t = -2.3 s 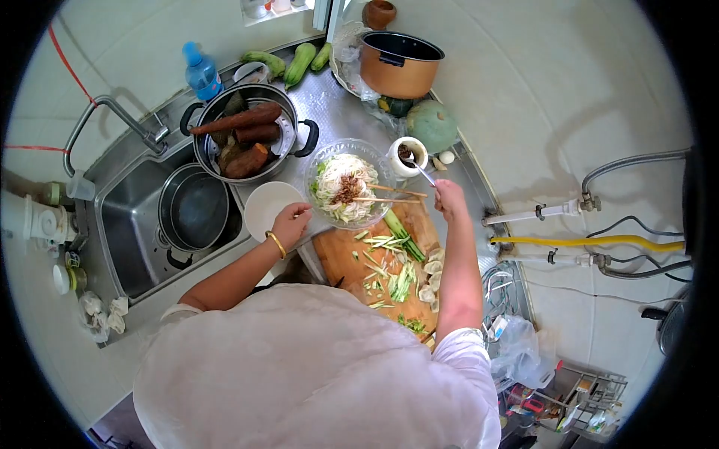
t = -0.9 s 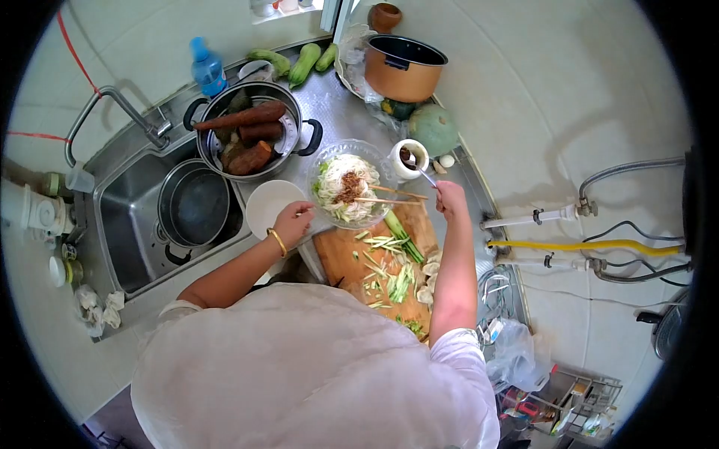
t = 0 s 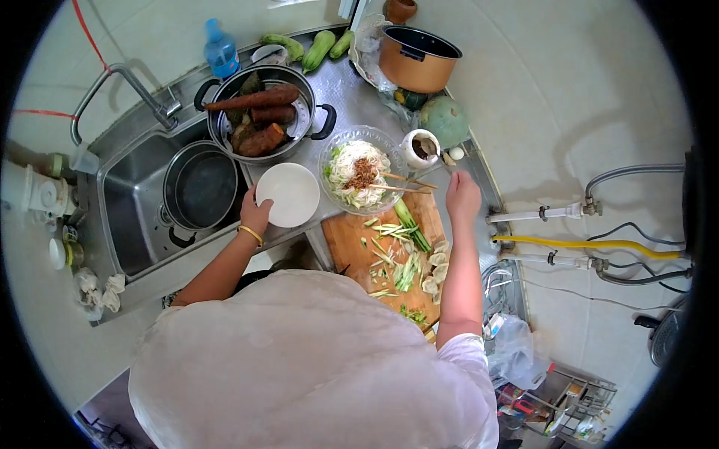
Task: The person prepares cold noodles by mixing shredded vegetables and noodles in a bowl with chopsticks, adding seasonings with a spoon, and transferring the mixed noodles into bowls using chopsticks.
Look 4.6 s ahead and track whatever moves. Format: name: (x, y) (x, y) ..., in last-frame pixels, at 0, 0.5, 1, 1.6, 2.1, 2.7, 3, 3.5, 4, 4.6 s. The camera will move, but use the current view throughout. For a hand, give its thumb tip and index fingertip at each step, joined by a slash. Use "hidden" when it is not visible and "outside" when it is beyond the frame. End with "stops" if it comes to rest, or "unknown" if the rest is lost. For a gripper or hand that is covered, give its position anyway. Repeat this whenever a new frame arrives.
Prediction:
pair of wooden chopsticks: (404, 184) (404, 184) (401, 183) (412, 177) (399, 181) (418, 185) (393, 194) (394, 162) (353, 189) (398, 204)
noodles with shredded cucumber: (358, 173) (358, 173) (358, 173) (358, 173) (352, 169) (351, 169) (358, 173) (351, 162) (345, 162) (357, 172)
left hand: (267, 201)/(258, 186) (270, 210)/(269, 191) (259, 205)/(255, 183) (322, 165)/(323, 144) (319, 160)/(324, 142) stops
right hand: (454, 174)/(456, 176) (440, 190)/(442, 194) (419, 177)/(417, 181) (422, 171)/(420, 170) (425, 182)/(417, 182) (439, 174)/(433, 175) (418, 194)/(407, 195) (414, 158)/(404, 159) (342, 180)/(343, 182) (417, 196)/(406, 197)

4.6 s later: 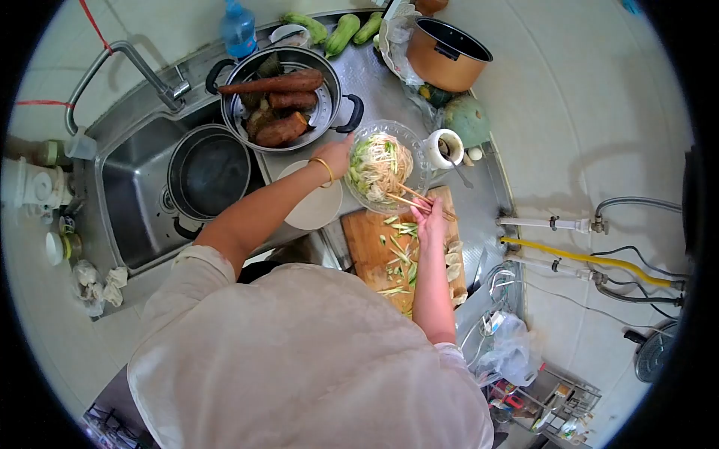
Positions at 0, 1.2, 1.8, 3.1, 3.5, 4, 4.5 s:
pair of wooden chopsticks: (419, 203) (406, 175) (414, 198) (417, 201) (427, 174) (430, 175) (406, 196)
left hand: (343, 154)/(349, 135) (345, 152)/(350, 134) (345, 152)/(351, 133) (346, 152)/(352, 131) (345, 151)/(350, 133) (345, 151)/(351, 133) (304, 179)/(294, 151)
right hand: (439, 198)/(427, 197) (404, 173)/(404, 171) (440, 196)/(428, 196) (440, 195)/(428, 197) (452, 179)/(443, 177) (430, 166)/(430, 171) (409, 202)/(413, 200)

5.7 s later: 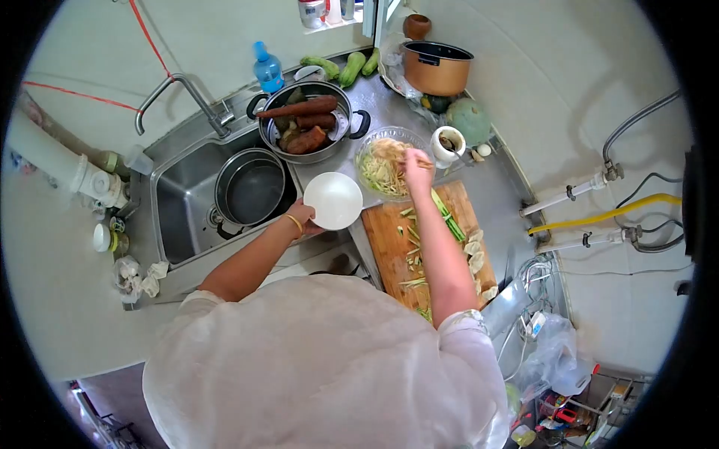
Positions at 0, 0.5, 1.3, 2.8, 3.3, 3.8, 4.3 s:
pair of wooden chopsticks: (418, 162) (445, 186) (424, 169) (433, 183) (430, 156) (473, 97) outside
small white bowl: (333, 201) (331, 194) (338, 188) (338, 181) (337, 177) (350, 164) (368, 162)
noodles with shredded cucumber: (386, 165) (392, 167) (393, 166) (392, 166) (391, 157) (403, 102) outside
left hand: (314, 217)/(317, 199) (310, 211)/(311, 192) (310, 201)/(315, 182) (312, 190)/(315, 175) (311, 187)/(315, 173) (321, 153)/(325, 159) (342, 145)/(341, 153)
right hand: (409, 151)/(404, 153) (468, 177)/(460, 174) (448, 167)/(436, 170) (451, 179)/(440, 180) (458, 161)/(445, 164) (508, 103)/(489, 103) (581, 4)/outside

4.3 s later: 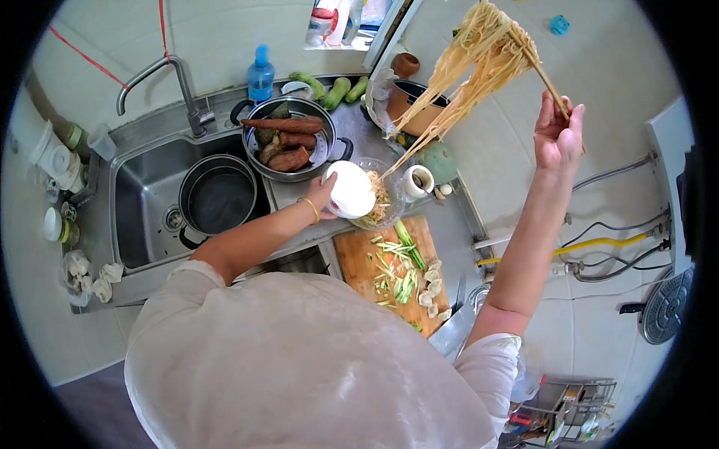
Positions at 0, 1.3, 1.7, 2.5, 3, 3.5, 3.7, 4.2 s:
pair of wooden chopsticks: (545, 81) (433, 188) (408, 226) (398, 208) (453, 168) (489, 143) (425, 179) (370, 220)
small white bowl: (348, 190) (348, 200) (338, 190) (323, 188) (343, 193) (361, 192) (362, 189) (350, 163)
noodles with shredded cucumber: (477, 62) (345, 204) (335, 195) (321, 193) (340, 197) (358, 197) (359, 192) (347, 168)
left hand: (335, 172)/(327, 178) (330, 180)/(335, 190) (316, 172)/(323, 175) (300, 171)/(309, 179) (326, 173)/(325, 180) (342, 171)/(340, 179) (338, 169)/(346, 178) (322, 144)/(339, 152)
right hand: (581, 109)/(563, 102) (469, 201)/(455, 197) (422, 218)/(417, 213) (419, 213)/(409, 214) (480, 177)/(468, 176) (519, 144)/(501, 143) (439, 168)/(430, 169) (368, 216)/(368, 212)

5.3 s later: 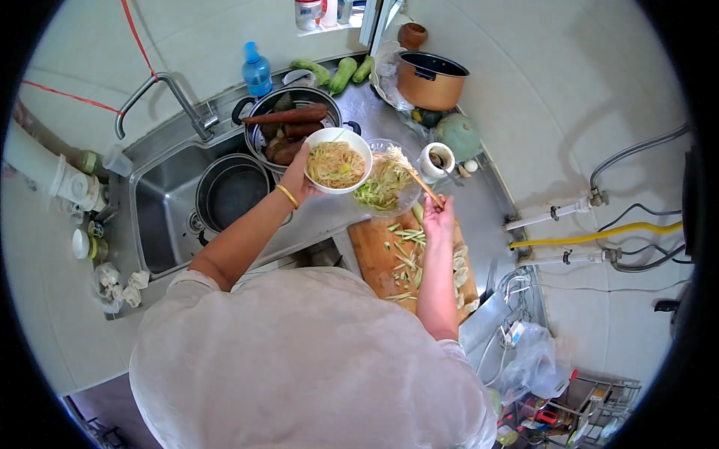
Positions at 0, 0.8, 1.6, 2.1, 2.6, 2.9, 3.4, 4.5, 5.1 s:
pair of wooden chopsticks: (424, 186) (516, 89) (439, 198) (434, 206) (407, 213) (416, 207) (440, 194) (399, 203) (409, 179)
small white bowl: (337, 161) (361, 174) (373, 176) (360, 187) (352, 180) (356, 175) (332, 193) (319, 206) (317, 203)
noodles with shredded cucumber: (336, 165) (358, 179) (370, 177) (357, 190) (349, 182) (353, 177) (329, 195) (318, 208) (315, 204)
left hand: (305, 144)/(326, 150) (334, 155)/(342, 163) (341, 154)/(360, 161) (333, 167)/(348, 173) (322, 163)/(334, 166) (321, 158)/(337, 160) (304, 177)/(316, 178) (292, 196)/(303, 198) (289, 191)/(286, 193)
right hand: (452, 197)/(440, 198) (557, 111)/(537, 107) (454, 191)/(442, 194) (453, 199)/(446, 200) (420, 216)/(415, 211) (445, 200)/(436, 202) (459, 190)/(450, 189) (402, 192)/(399, 193) (415, 175)/(415, 176)

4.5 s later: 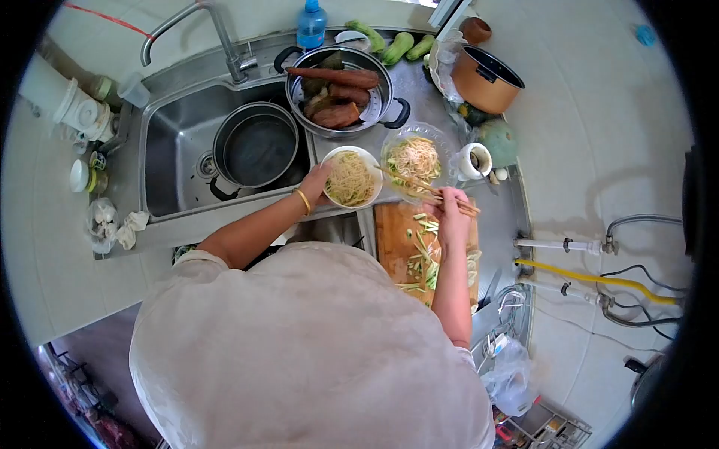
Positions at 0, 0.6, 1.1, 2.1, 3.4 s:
pair of wooden chopsticks: (443, 199) (455, 177) (432, 150) (416, 185) (400, 155)
clear glass mixing bowl: (418, 162) (418, 162) (419, 162) (407, 184) (397, 190)
left hand: (327, 162)/(337, 166) (328, 157)/(322, 158) (405, 188)/(405, 181) (380, 218)/(390, 212) (373, 219)/(384, 213)
right hand: (449, 189)/(444, 189) (462, 174)/(461, 175) (434, 150)/(434, 149) (419, 172)/(419, 177) (405, 138)/(410, 146)

